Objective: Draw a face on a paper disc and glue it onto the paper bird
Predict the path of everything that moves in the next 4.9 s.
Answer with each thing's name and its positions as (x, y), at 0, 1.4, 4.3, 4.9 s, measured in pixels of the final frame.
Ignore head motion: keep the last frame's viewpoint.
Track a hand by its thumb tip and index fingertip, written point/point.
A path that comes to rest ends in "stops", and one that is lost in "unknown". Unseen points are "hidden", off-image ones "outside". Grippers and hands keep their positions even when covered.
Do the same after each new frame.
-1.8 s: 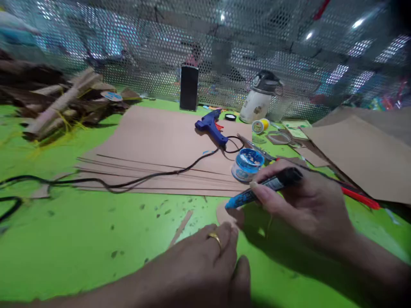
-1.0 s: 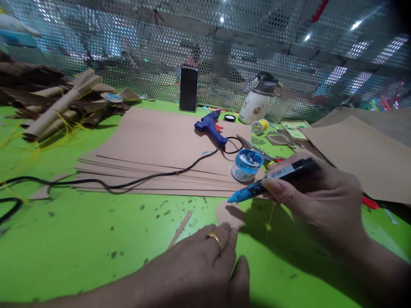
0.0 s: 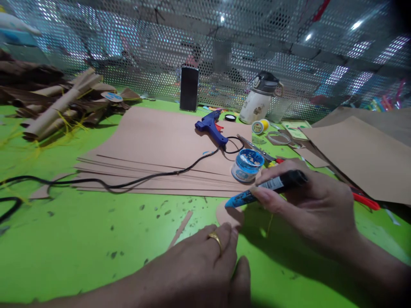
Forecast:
blue and black paint marker: (265, 190) (268, 190) (316, 142) (282, 187)
left hand: (229, 286)/(241, 260) (228, 288)/(241, 260) (230, 266)/(239, 250) (236, 262)/(240, 236)
right hand: (256, 192)/(264, 196) (261, 188)/(267, 193) (334, 115)/(313, 135) (285, 179)/(271, 183)

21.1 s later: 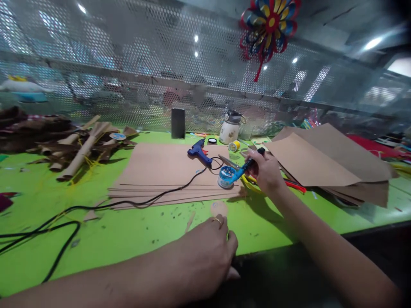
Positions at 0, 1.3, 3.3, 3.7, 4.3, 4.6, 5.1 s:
blue and black paint marker: (248, 164) (240, 185) (233, 185) (241, 184) (237, 191) stops
left hand: (238, 276)/(229, 248) (233, 251)/(236, 236) unknown
right hand: (248, 151)/(249, 160) (235, 181)/(241, 183) (232, 174)/(234, 182) (242, 180)/(242, 186) (236, 184)/(238, 192) (234, 188)/(236, 194) (235, 188)/(237, 193)

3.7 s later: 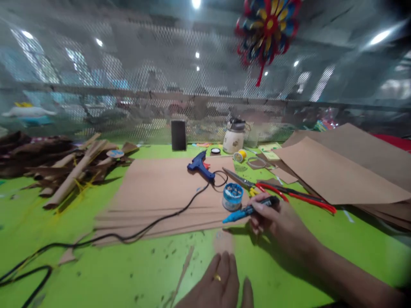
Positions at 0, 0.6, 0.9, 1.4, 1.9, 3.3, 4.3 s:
blue and black paint marker: (251, 210) (246, 220) (246, 223) (247, 222) (248, 222) (248, 218) (249, 219)
left hand: (240, 297)/(249, 285) (246, 307)/(250, 286) (246, 307)/(249, 286) outside/(250, 290) stops
right hand: (253, 205)/(253, 212) (244, 210)/(249, 220) (242, 215)/(246, 222) (244, 215)/(248, 221) (246, 216)/(249, 220) (245, 212)/(248, 218) (246, 212)/(249, 218)

